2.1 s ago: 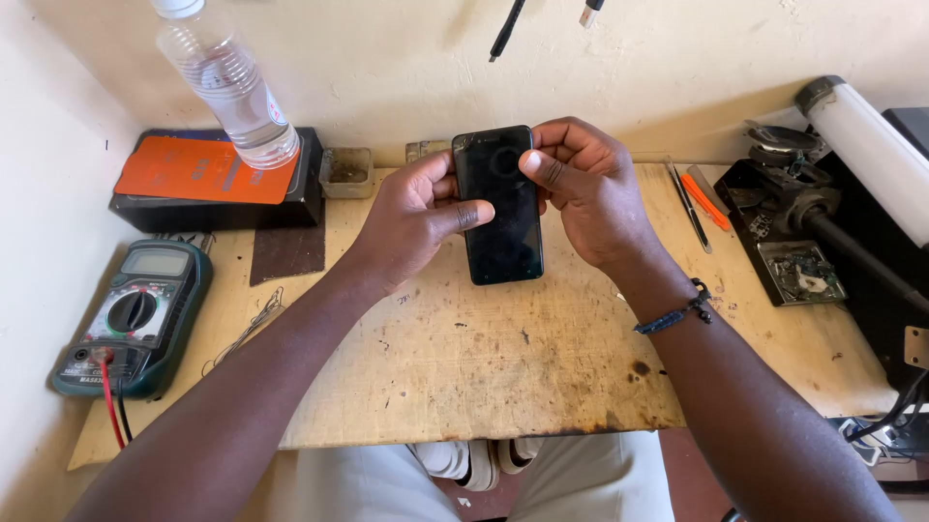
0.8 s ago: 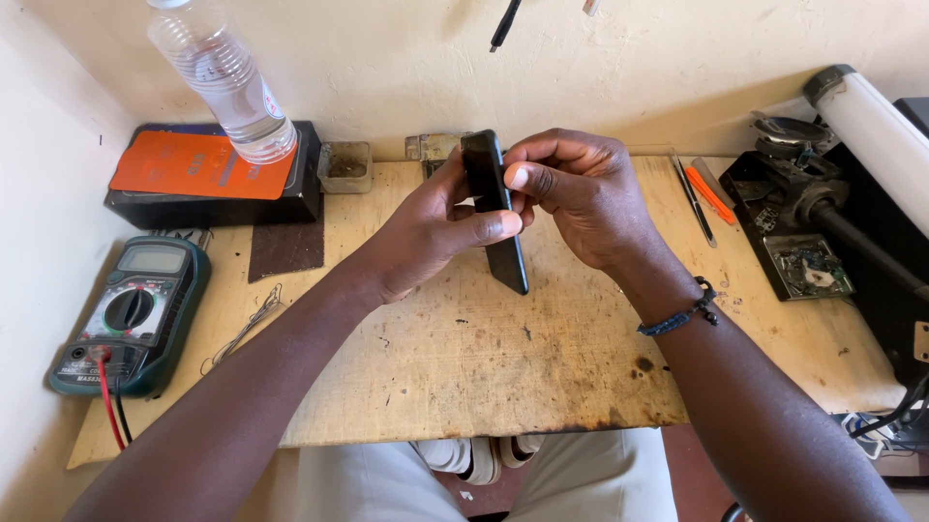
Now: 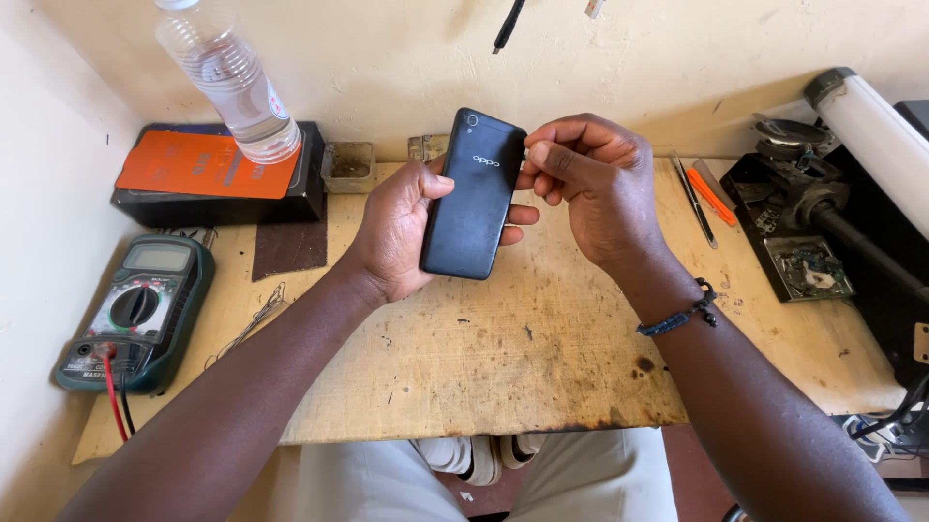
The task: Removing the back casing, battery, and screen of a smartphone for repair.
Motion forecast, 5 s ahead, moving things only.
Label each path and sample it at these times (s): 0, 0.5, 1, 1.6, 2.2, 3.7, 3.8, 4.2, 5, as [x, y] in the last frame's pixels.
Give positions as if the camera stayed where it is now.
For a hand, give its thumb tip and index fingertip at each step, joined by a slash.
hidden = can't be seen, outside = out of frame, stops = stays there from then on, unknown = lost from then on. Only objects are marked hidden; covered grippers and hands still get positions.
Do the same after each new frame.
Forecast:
black smartphone: [473, 193] [454, 171] [432, 149] [441, 159] stops
left hand: [455, 186]/[507, 147] [464, 167]/[433, 96] [447, 139]/[392, 92] [466, 148]/[400, 87] [472, 149]/[406, 87] stops
right hand: [534, 151]/[533, 139] [507, 177]/[495, 166] [508, 204]/[474, 166] [497, 192]/[475, 184] stops

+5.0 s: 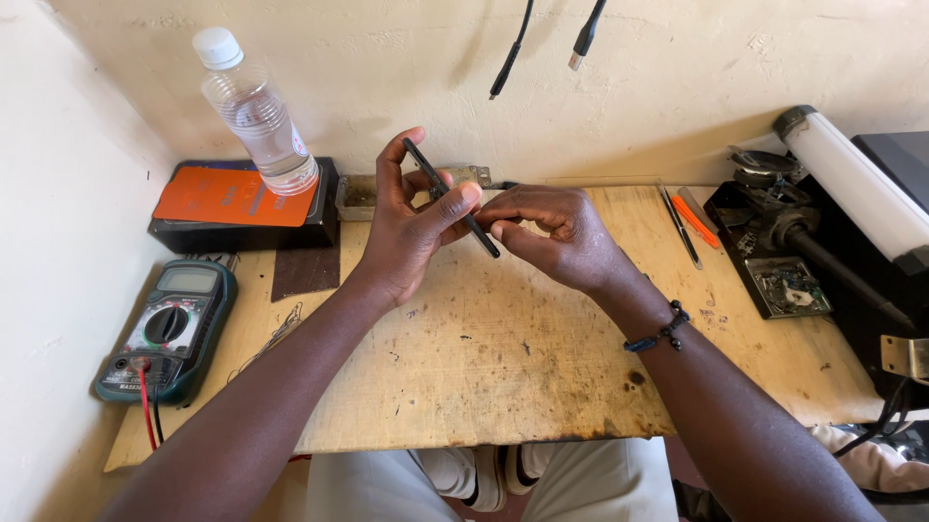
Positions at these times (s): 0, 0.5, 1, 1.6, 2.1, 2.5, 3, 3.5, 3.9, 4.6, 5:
black smartphone: [451, 197] [451, 197] [451, 195] [442, 187] [444, 188] [445, 189] [447, 190] [454, 188] [455, 182] [467, 207] [477, 214]
left hand: [472, 187]/[417, 132] [473, 188]/[417, 132] [469, 186]/[412, 126] [466, 176]/[396, 117] [469, 179]/[393, 121] [468, 177]/[392, 119] [468, 175]/[392, 116] [489, 192]/[393, 118] [488, 209]/[393, 117] [508, 252]/[446, 133] [503, 262]/[456, 139]
right hand: [494, 221]/[472, 217] [492, 222]/[472, 218] [492, 224]/[472, 217] [496, 238]/[470, 207] [502, 239]/[462, 198] [507, 241]/[464, 204] [513, 235]/[471, 203] [517, 230]/[482, 200] [513, 233]/[472, 198] [507, 199]/[482, 185] [526, 188]/[501, 177]

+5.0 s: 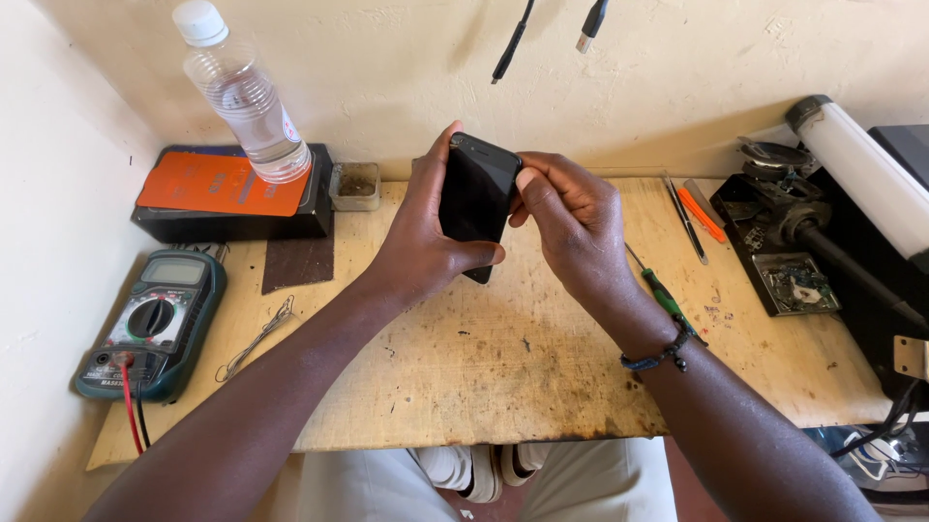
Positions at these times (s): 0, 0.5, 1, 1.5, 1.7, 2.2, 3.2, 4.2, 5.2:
black smartphone: [476, 203] [481, 200] [491, 206] [487, 208] [484, 206] [485, 207] [485, 206] [468, 177] [449, 193]
left hand: [502, 254]/[455, 124] [496, 247]/[469, 126] [517, 253]/[481, 136] [511, 258]/[484, 140] [503, 252]/[479, 133] [498, 254]/[485, 135] [491, 259]/[480, 130] [473, 172]/[436, 145] [460, 171]/[414, 145]
right hand: [528, 177]/[501, 164] [536, 192]/[499, 152] [545, 201]/[503, 154] [541, 207]/[499, 165] [539, 204]/[499, 163] [540, 209]/[502, 162] [540, 212]/[508, 165] [529, 198]/[511, 157] [518, 213]/[476, 177]

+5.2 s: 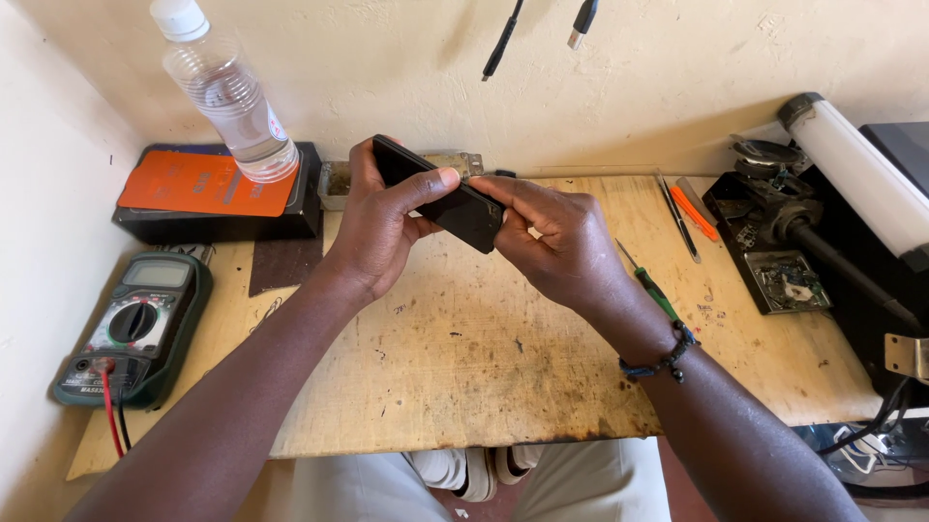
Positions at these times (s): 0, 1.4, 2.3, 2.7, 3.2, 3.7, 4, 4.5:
black smartphone: [440, 194] [464, 211] [482, 225] [479, 207] [482, 211] [481, 216] [484, 218] [478, 191]
left hand: [451, 171]/[404, 144] [514, 265]/[459, 139] [516, 269]/[481, 148] [494, 266]/[475, 147] [470, 267]/[487, 144] [460, 272]/[493, 150] [463, 274]/[491, 158] [452, 238]/[492, 156]
right hand: [511, 214]/[467, 178] [494, 181]/[458, 153] [528, 189]/[491, 174] [526, 195]/[504, 169] [511, 181]/[491, 161] [513, 190]/[488, 161] [532, 199]/[499, 154] [559, 189]/[524, 160]

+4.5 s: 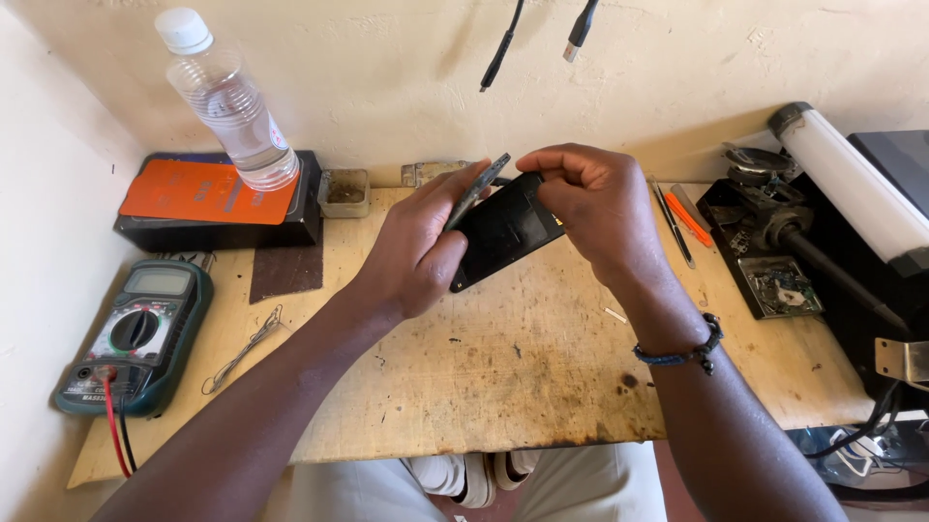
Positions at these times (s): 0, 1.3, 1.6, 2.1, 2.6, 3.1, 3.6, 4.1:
black smartphone: [473, 196] [483, 208] [490, 240] [466, 250] [475, 250] [472, 258] stops
black phone back cover: [507, 232] [570, 230] stops
left hand: [448, 242]/[487, 162] [457, 168]/[448, 164] [472, 185]/[456, 162] [482, 189]/[468, 156] [500, 196]/[501, 169] [501, 199]/[507, 181] stops
right hand: [552, 193]/[518, 166] [535, 212]/[527, 200] [521, 262]/[514, 239] [480, 258]/[475, 253] [521, 186]/[513, 190] [516, 199]/[505, 199] [509, 235]/[505, 227] [485, 252]/[484, 260]

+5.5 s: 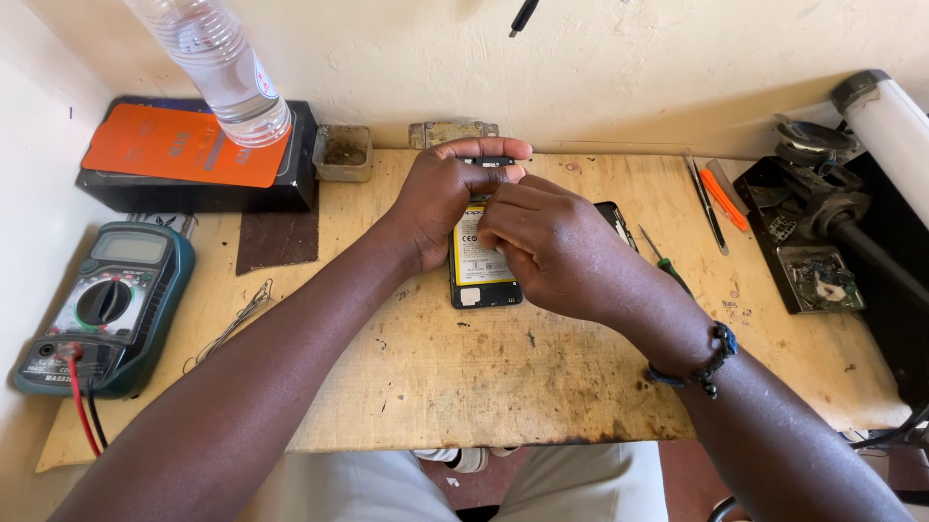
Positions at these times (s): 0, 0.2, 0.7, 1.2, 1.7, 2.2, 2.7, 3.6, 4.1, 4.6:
left hand: [522, 181]/[528, 154] [522, 179]/[528, 156] [517, 183]/[531, 153] [516, 181]/[529, 151] [505, 181]/[524, 147] [511, 177]/[521, 150] [523, 178]/[527, 147] [529, 175]/[527, 147] [527, 167]/[528, 143] [529, 160]/[534, 146]
right hand: [503, 231]/[496, 252] [507, 236]/[495, 254] [501, 229]/[486, 241] [518, 226]/[501, 235] [503, 217]/[492, 231] [526, 208]/[525, 210] [484, 240]/[536, 246] [486, 242]/[529, 257] [512, 238]/[525, 252] [532, 244]/[535, 257]

